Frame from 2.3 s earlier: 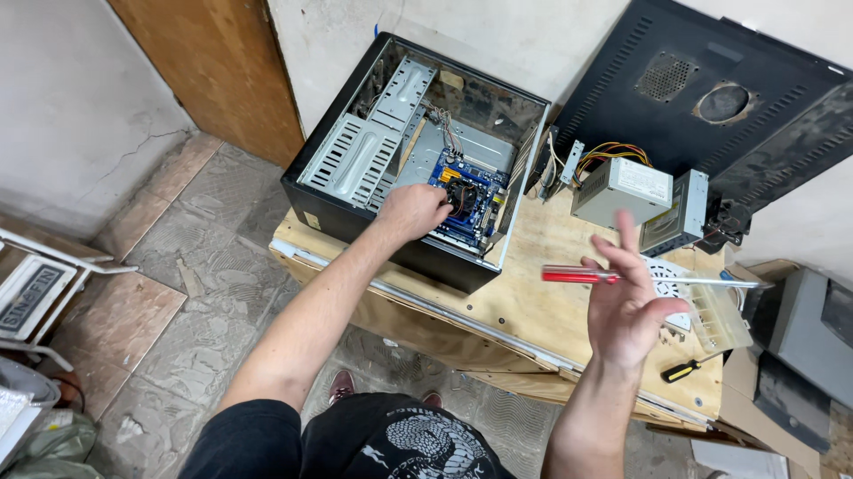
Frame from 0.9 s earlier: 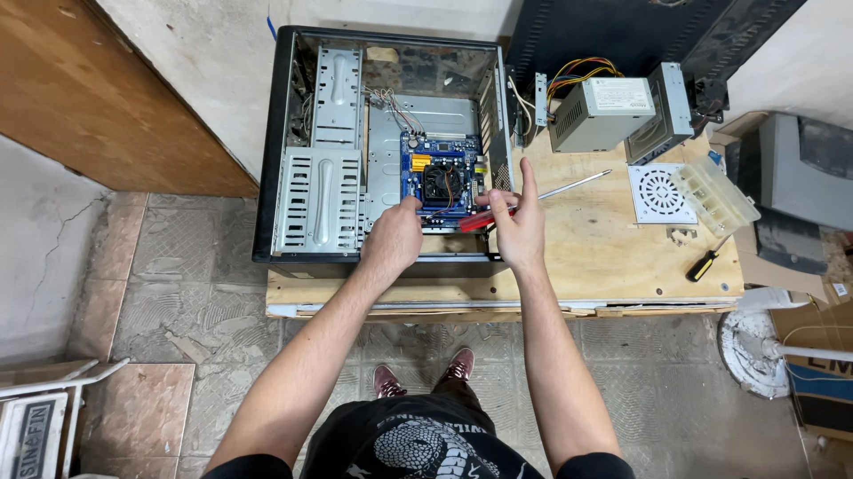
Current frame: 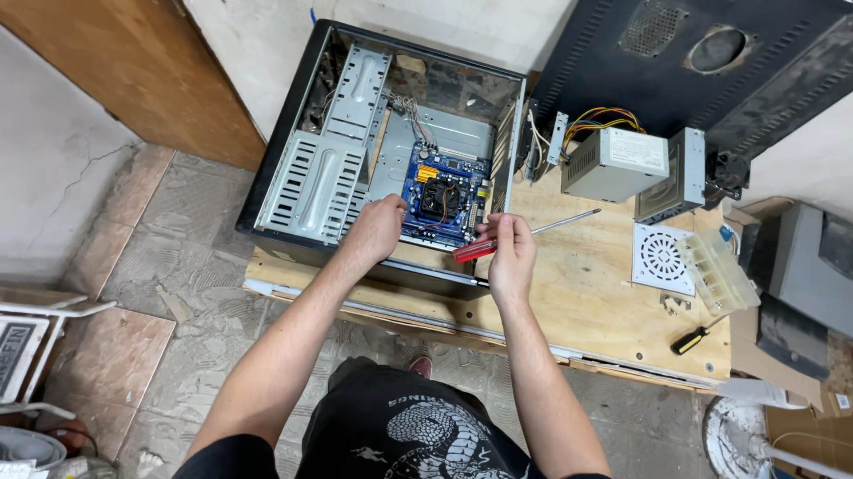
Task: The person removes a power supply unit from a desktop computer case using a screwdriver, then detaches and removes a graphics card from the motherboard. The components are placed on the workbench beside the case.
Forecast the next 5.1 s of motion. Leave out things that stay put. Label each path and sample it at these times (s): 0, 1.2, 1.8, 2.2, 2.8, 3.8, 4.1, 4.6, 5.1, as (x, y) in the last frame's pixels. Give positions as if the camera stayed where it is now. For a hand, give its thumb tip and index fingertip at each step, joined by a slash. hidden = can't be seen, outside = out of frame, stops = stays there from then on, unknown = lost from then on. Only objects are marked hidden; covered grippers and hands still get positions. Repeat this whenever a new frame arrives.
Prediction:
left hand: (399, 211)/(406, 212) (400, 222)/(402, 214) (405, 218)/(407, 212) (423, 191)/(423, 180) (443, 250)/(470, 240) (454, 251)/(458, 254) (463, 173)/(455, 186) (418, 219)/(418, 220) (419, 220)/(423, 218)
right hand: (508, 216)/(489, 216) (528, 222)/(507, 222) (524, 220)/(503, 221) (531, 221)/(506, 219) (548, 228)/(517, 221) (543, 225)/(512, 222) (541, 223)/(510, 222) stops

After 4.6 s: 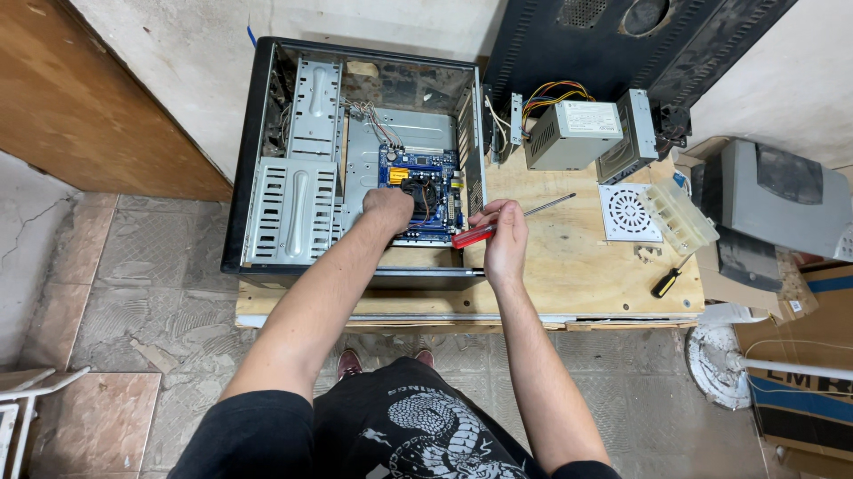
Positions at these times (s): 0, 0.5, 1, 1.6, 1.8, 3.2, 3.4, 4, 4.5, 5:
red-handled screwdriver: (503, 224) (503, 224) (499, 222) (500, 221) (518, 233) (646, 199) (640, 194) (628, 204) (501, 170) (407, 121)
green RAM stick: hidden (425, 226) (445, 219) (479, 206) (485, 219) (649, 144) (645, 138) stops
left hand: (395, 218)/(394, 219) (397, 220)/(400, 216) (387, 203)/(392, 200) (442, 213)/(447, 215) (453, 215)/(458, 213) (506, 224)/(500, 214) (505, 224)/(499, 216) (518, 223)/(511, 216) (480, 192)/(474, 170) (427, 109)/(409, 103)
right hand: (516, 202)/(488, 206) (514, 200)/(486, 205) (494, 198)/(480, 205) (476, 214)/(483, 186) (490, 222)/(496, 208) (642, 173)/(634, 174) (639, 166)/(630, 171) (636, 174)/(618, 189) (492, 165)/(484, 150) (425, 180)/(420, 162)

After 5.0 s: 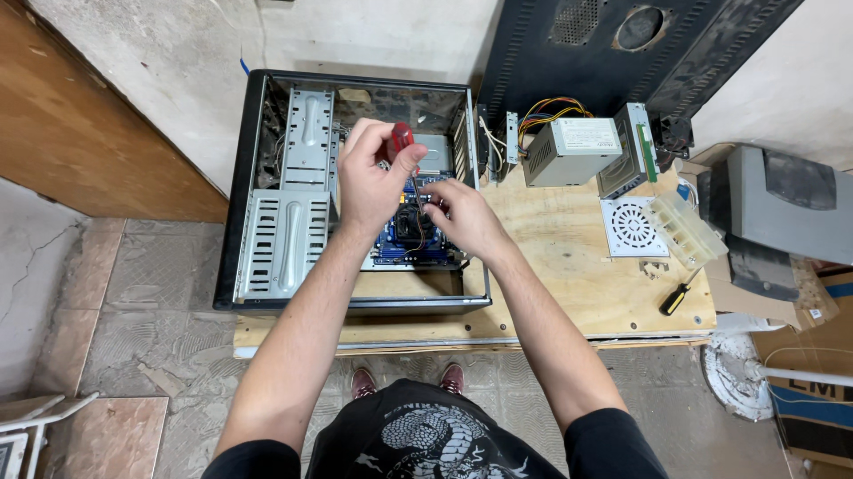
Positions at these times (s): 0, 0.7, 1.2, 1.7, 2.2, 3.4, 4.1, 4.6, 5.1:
red-handled screwdriver: (405, 152) (506, 220) (502, 216) (499, 212) (496, 214) (494, 214) (492, 213) (488, 218) (458, 216)
left hand: (425, 143)/(406, 137) (393, 241)/(390, 246) (389, 257)/(391, 257) (391, 252)/(393, 258) (393, 257)/(395, 260) (393, 253)/(396, 258) (395, 253)/(397, 258) (401, 279)/(395, 265) (425, 174)/(427, 172)
right hand: (426, 207)/(421, 189) (452, 184)/(447, 189) (465, 177)/(453, 191) (463, 173)/(452, 189) (461, 175)/(450, 191) (455, 176)/(444, 190) (451, 175)/(441, 190) (452, 176)/(444, 188) (438, 189)/(441, 181)

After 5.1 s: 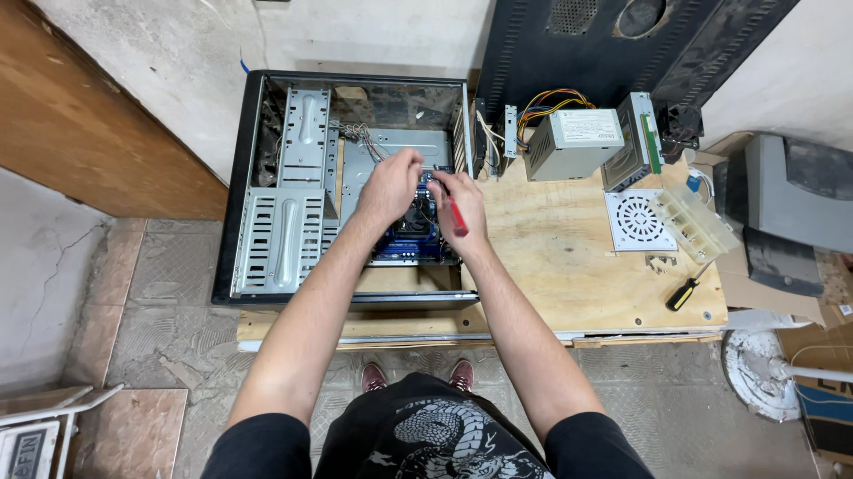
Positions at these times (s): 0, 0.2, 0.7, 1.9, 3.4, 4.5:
red-handled screwdriver: (452, 208) (471, 171) (435, 135) (447, 155) (437, 159) (436, 160)
left hand: (416, 165)/(419, 164) (415, 162)/(425, 152) (422, 179)/(429, 171) (433, 183)/(440, 180) (436, 186)/(433, 175) (438, 187)/(432, 178)
right hand: (430, 180)/(434, 173) (429, 177)/(433, 182) (418, 156)/(427, 163) (421, 153)/(440, 145) (427, 142)/(444, 137) (427, 152)/(441, 143)

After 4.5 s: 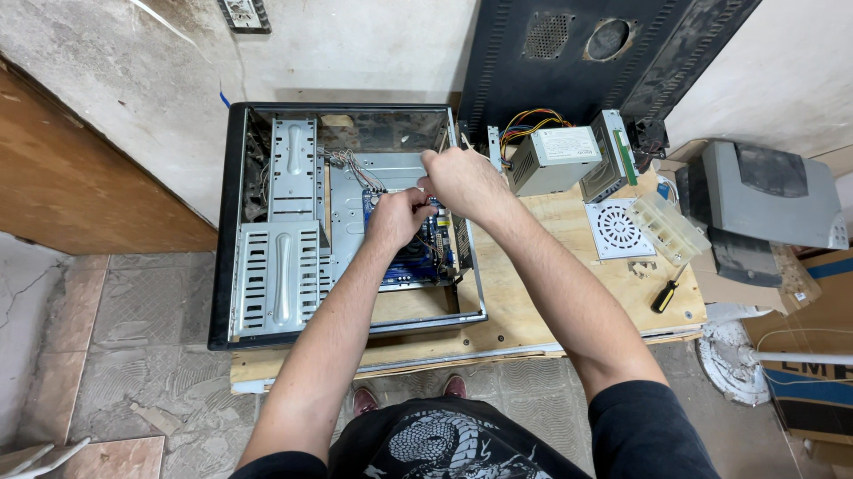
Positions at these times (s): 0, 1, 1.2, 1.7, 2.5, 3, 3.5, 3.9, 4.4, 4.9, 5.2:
red-handled screwdriver: (431, 189) (432, 189) (432, 190) (436, 197) (436, 204) (435, 213) (438, 214) (434, 212) (436, 214) (431, 202) (421, 200)
left hand: (432, 214)/(425, 205) (431, 212)/(426, 205) (433, 213)/(427, 205) (437, 234)/(433, 226) (434, 238)/(431, 229) (439, 244)/(436, 230) (441, 246)/(434, 235) (439, 240)/(432, 236) (444, 238)/(434, 228) (434, 228)/(432, 222) (424, 221)/(416, 215)
right hand: (424, 183)/(437, 174) (435, 189)/(434, 179) (436, 189)/(435, 179) (442, 204)/(433, 195) (440, 210)/(434, 203) (432, 211)/(443, 207) (424, 217)/(442, 190) (442, 222)/(433, 212) (441, 212)/(439, 202) (443, 204)/(437, 194) (435, 198)/(428, 193)

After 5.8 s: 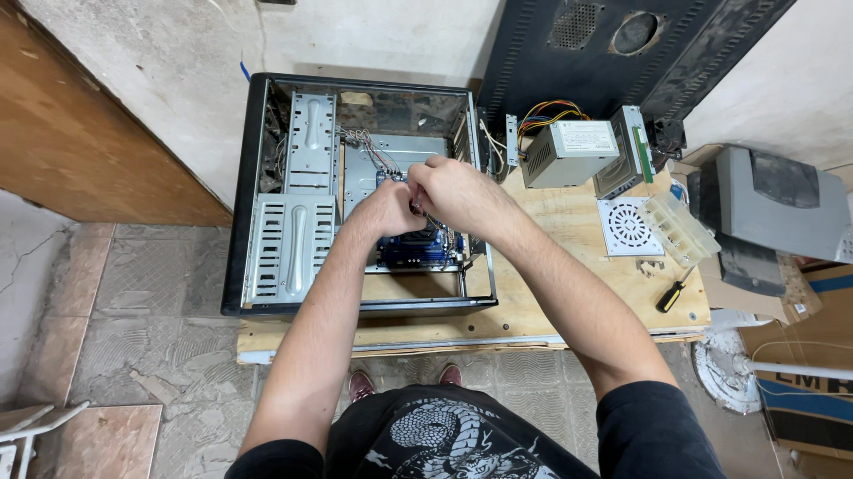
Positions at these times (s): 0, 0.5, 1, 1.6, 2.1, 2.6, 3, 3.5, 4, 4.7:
left hand: (427, 221)/(411, 221) (416, 225)/(408, 225) (420, 226)/(410, 223) (418, 223)/(410, 220) (417, 217)/(411, 216) (418, 220)/(407, 214) (420, 218)/(411, 213) (423, 228)/(409, 216) (428, 219)/(427, 205) (427, 220)/(417, 209)
right hand: (423, 199)/(421, 190) (404, 194)/(414, 183) (405, 200)/(411, 187) (397, 165)/(431, 171) (413, 194)/(402, 185) (407, 203)/(400, 173) (420, 193)/(410, 187) (413, 206)/(404, 174) (411, 195)/(422, 180) (416, 195)/(415, 188)

